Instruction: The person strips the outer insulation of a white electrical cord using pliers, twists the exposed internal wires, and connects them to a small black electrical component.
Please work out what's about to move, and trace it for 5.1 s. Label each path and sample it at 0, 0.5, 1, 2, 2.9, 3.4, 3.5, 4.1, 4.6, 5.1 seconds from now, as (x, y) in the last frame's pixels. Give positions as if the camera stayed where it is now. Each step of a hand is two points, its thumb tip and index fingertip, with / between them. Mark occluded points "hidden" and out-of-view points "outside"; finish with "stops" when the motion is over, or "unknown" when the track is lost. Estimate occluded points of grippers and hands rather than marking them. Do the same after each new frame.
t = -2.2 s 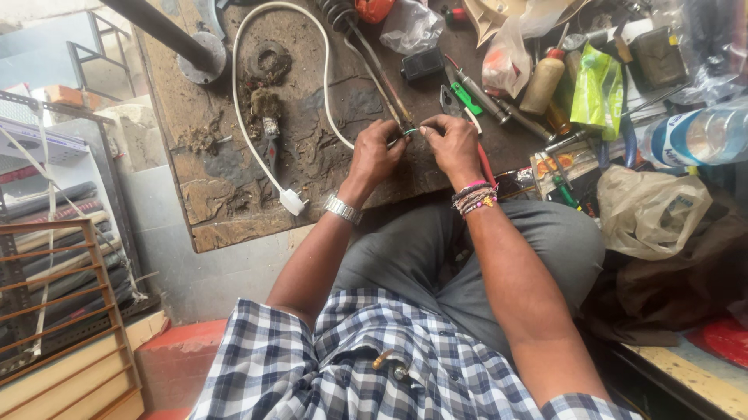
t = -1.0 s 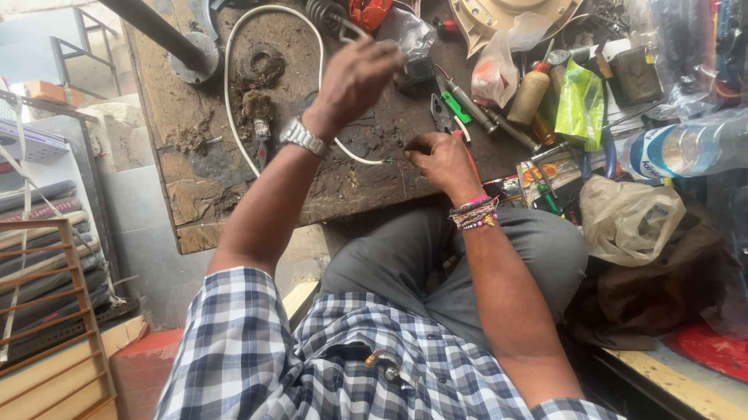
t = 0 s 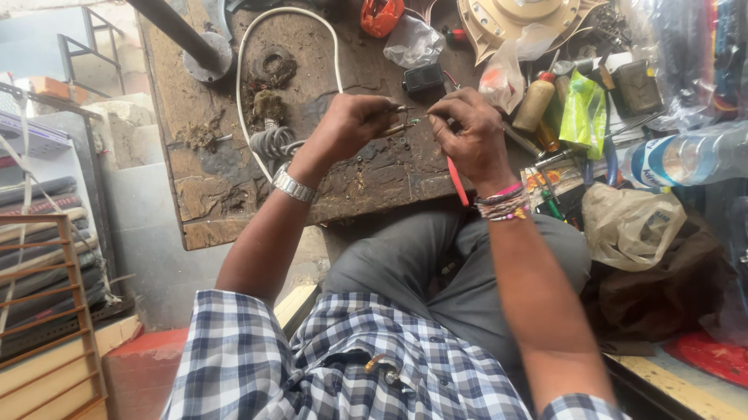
coiled metal immersion heater element: (306, 142) (304, 133) (310, 131) (314, 146) (307, 155) (318, 149) (318, 142) (292, 154) (306, 169) (402, 138)
white power cord with plug: (278, 10) (273, 20) (280, 19) (285, 25) (274, 27) (272, 26) (271, 22) (277, 28) (285, 27) (288, 25)
left hand: (395, 119)/(398, 109) (407, 123)/(413, 109) (420, 130)/(428, 117) (435, 130)/(430, 113) (430, 115)/(424, 117) (428, 116)/(417, 119) (430, 118)/(419, 120) (427, 121)/(422, 128) (436, 115)/(436, 118) (420, 123)/(415, 112)
right hand: (435, 118)/(434, 112) (444, 122)/(443, 112) (444, 117)/(442, 110) (445, 105)/(448, 99) (446, 116)/(446, 110) (438, 125)/(436, 119) (436, 126)/(437, 118) (441, 115)/(440, 100) (444, 108)/(441, 95) (428, 118)/(419, 108)

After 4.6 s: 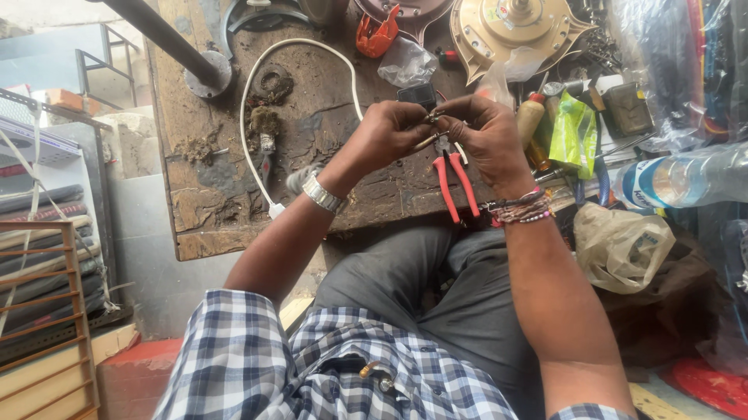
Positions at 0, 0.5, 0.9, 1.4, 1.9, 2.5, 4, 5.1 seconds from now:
coiled metal immersion heater element: (306, 177) (401, 150) (370, 176) (375, 176) (378, 176) (380, 182) (406, 175) (402, 160)
white power cord with plug: (288, 41) (290, 39) (292, 35) (292, 34) (290, 36) (290, 36) (299, 54) (303, 39)
left hand: (434, 128)/(435, 131) (419, 135)/(414, 125) (397, 140)/(400, 105) (393, 128)/(406, 113) (403, 125)/(416, 114) (399, 119)/(408, 112) (421, 139)/(411, 121) (413, 131)/(403, 125)
right hand: (442, 121)/(440, 109) (426, 131)/(418, 120) (415, 141)/(416, 118) (409, 136)/(423, 122) (414, 150)/(400, 117) (420, 151)/(410, 142) (428, 151)/(428, 126) (432, 121)/(426, 112)

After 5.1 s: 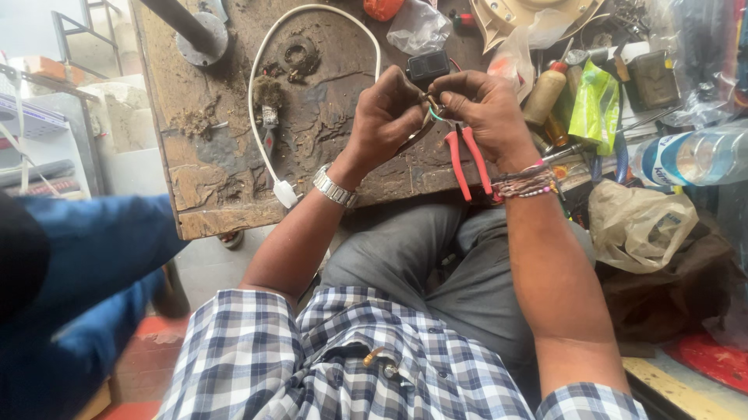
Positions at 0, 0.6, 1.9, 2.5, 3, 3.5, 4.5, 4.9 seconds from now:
coiled metal immersion heater element: (411, 140) (384, 167) (342, 171) (342, 165) (325, 152) (328, 142) (372, 162) (374, 160)
white power cord with plug: (300, 8) (299, 20) (294, 23) (292, 26) (288, 23) (285, 16) (272, 0) (278, 4)
left hand: (423, 108)/(412, 102) (419, 119)/(403, 115) (420, 117)/(403, 122) (421, 116)/(402, 119) (421, 136)/(412, 142) (434, 146)/(411, 149) (422, 115)/(411, 127) (417, 116)/(409, 123)
right hand: (443, 97)/(437, 87) (439, 112)/(426, 99) (436, 114)/(431, 107) (442, 115)/(432, 106) (444, 136)/(441, 124) (439, 145)/(440, 133) (433, 122)/(433, 114) (430, 124)/(420, 110)

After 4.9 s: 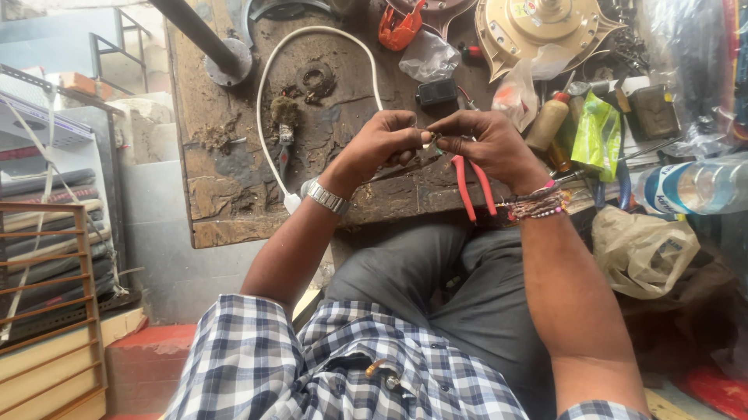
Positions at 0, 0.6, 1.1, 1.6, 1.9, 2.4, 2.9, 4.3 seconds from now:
coiled metal immersion heater element: (383, 175) (392, 170) (332, 179) (350, 179) (332, 180) (392, 159) stops
white power cord with plug: (304, 29) (316, 40) (314, 32) (317, 35) (314, 31) (314, 30) (331, 43) (327, 46)
left hand: (426, 136)/(419, 142) (422, 134)/(421, 112) (427, 136)/(417, 99) (443, 153)/(439, 126) (433, 135)/(438, 132) (424, 117)/(426, 113) (417, 121)/(417, 123) (416, 114)/(420, 103)
right hand: (438, 144)/(429, 130) (435, 137)/(428, 133) (454, 118)/(442, 121) (447, 142)/(452, 135) (445, 135)/(449, 131) (450, 140)/(448, 99) (456, 121)/(443, 112) (445, 125)/(447, 114)

